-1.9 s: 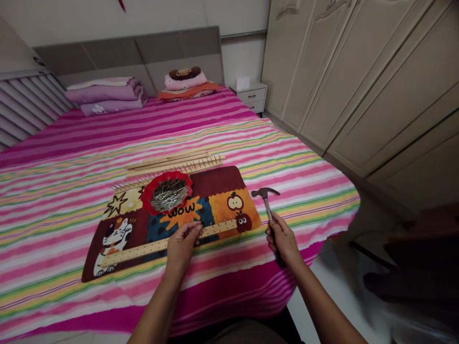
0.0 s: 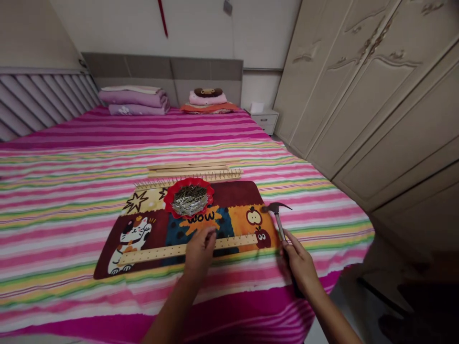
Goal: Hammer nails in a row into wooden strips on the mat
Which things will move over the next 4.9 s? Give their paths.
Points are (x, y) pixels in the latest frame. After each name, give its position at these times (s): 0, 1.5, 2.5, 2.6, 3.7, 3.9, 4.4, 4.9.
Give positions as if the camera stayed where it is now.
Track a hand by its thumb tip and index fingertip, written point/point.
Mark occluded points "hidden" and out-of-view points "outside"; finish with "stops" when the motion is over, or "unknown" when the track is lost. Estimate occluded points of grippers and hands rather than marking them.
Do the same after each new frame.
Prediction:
claw hammer: (283, 239) (283, 240) (284, 242) (283, 241) (283, 241) (283, 241) (252, 253) (251, 254)
left hand: (214, 233)/(216, 229) (197, 234)/(197, 225) (218, 235)/(218, 231) (218, 235)/(218, 231) (223, 237)/(223, 234) (223, 238)/(221, 238) (222, 239)/(221, 244) (222, 240)/(222, 243)
right hand: (282, 241)/(281, 230) (281, 239)/(281, 230) (283, 239)/(282, 230) (283, 239)/(282, 230) (283, 239)/(281, 231) (284, 240)/(282, 230) (267, 277)/(253, 249) (265, 274)/(250, 246)

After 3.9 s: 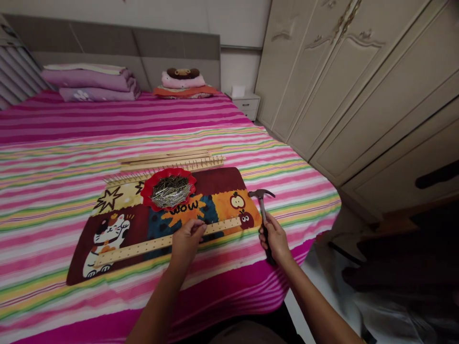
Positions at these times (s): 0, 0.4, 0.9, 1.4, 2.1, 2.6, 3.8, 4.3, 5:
claw hammer: (265, 221) (233, 235) (232, 236) (264, 219) (265, 219) (265, 220) (261, 223) (225, 239) (261, 216)
steel nail: hidden hidden hidden hidden hidden (169, 198) (199, 227) (198, 230) hidden
left hand: (207, 225)/(205, 225) (206, 226)/(205, 231) (206, 227)/(206, 230) (175, 215)/(178, 213) (170, 199)/(172, 202) (172, 199)/(170, 196) (198, 228)/(199, 227) (198, 229)/(199, 230) (187, 224)/(190, 221)
right hand: (265, 220)/(264, 211) (248, 254)/(234, 231) (245, 252)/(231, 229) (263, 216)/(262, 208) (263, 217)/(263, 210) (263, 217)/(262, 211) (261, 230)/(260, 215) (238, 253)/(223, 232) (259, 213)/(259, 205)

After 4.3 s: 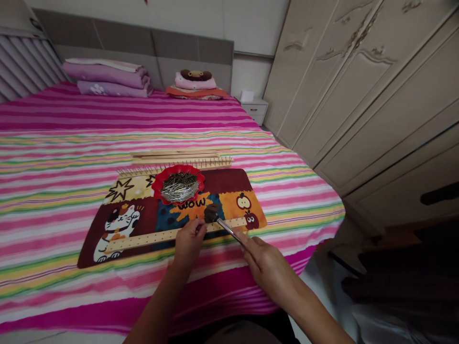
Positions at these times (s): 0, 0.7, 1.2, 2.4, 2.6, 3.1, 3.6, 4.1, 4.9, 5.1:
claw hammer: (234, 235) (266, 218) (266, 217) (266, 217) (267, 218) (267, 216) (264, 219) (226, 236) (227, 233) (252, 215)
left hand: (205, 225)/(206, 226) (196, 219)/(199, 216) (175, 198)/(177, 199) (201, 222)/(196, 224) (201, 222)/(196, 224) (199, 223)/(197, 224) (200, 226)/(201, 227) (199, 227)/(200, 230) (199, 227)/(200, 228) (198, 227)/(199, 224)
right hand: (246, 250)/(232, 229) (265, 215)/(264, 207) (265, 215)/(264, 208) (266, 215)/(265, 209) (266, 215)/(265, 209) (266, 216)/(265, 209) (265, 225)/(262, 212) (238, 251)/(224, 229) (241, 248)/(227, 227) (254, 224)/(250, 208)

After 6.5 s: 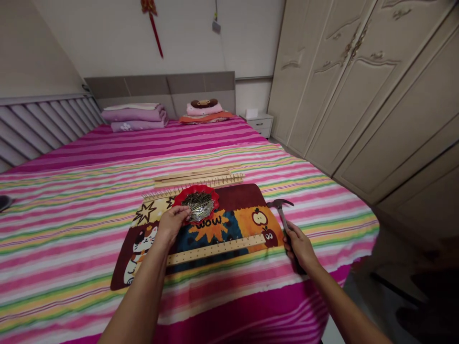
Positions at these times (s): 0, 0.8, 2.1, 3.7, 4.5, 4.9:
claw hammer: (287, 230) (287, 230) (243, 256) (280, 232) stops
steel nail: (189, 210) (205, 244) (212, 246) hidden hidden hidden
left hand: (193, 209)/(190, 208) (207, 245)/(205, 242) (212, 247)/(213, 246) unknown
right hand: (285, 228)/(283, 220) (286, 229)/(284, 221) (255, 270)/(240, 248) (279, 230)/(277, 221) stops

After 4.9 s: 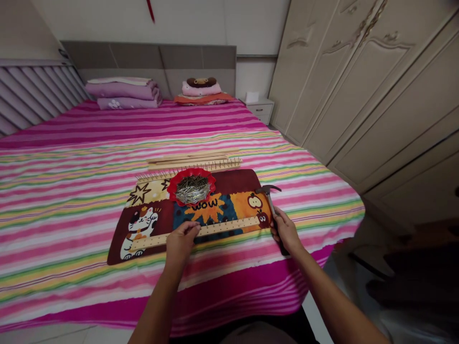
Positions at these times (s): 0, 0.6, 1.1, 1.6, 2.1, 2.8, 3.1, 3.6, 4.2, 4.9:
claw hammer: (274, 214) (232, 233) (223, 235) (274, 213) stops
steel nail: hidden hidden hidden hidden hidden (173, 198) (169, 237) (175, 275) (179, 251) (191, 228)
left hand: (199, 226)/(199, 226) (199, 229)/(202, 229) (199, 229)/(202, 231) (196, 229)/(200, 226) (187, 192)/(183, 195) (172, 197)/(173, 200) (165, 235)/(163, 238) (171, 282)/(174, 276) (181, 257)/(179, 256) (191, 227)/(190, 227)
right hand: (273, 214)/(271, 205) (246, 245)/(232, 227) (237, 248)/(221, 229) (272, 209)/(270, 202) stops

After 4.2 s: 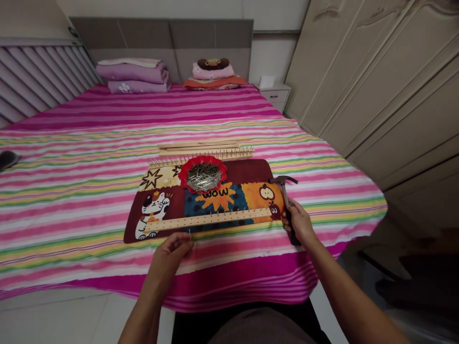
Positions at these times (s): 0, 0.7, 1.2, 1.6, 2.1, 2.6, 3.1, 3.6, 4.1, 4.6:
claw hammer: (288, 204) (288, 204) (287, 205) (236, 223) (223, 224) (318, 230) (322, 232) (311, 213) (304, 200) (305, 200)
wooden strip with marked holes: (209, 219) (209, 219) (209, 219) (209, 219) (209, 219) (201, 220) (206, 219) (226, 218) stops
steel nail: (190, 235) (202, 214) (203, 216) (204, 218) (202, 218) hidden hidden hidden hidden hidden
left hand: (193, 241)/(190, 240) (202, 213)/(201, 214) (202, 216)/(203, 217) (202, 217)/(204, 217) (202, 218)/(204, 219) (198, 223)/(198, 216) (208, 222)/(207, 216) (218, 223)/(218, 216) (195, 193)/(200, 190) (200, 182)/(202, 183)
right hand: (285, 204)/(284, 197) (286, 204)/(284, 197) (287, 205)/(285, 196) (248, 234)/(234, 214) (242, 239)/(225, 218) (319, 237)/(315, 219) (323, 232)/(320, 218) unknown

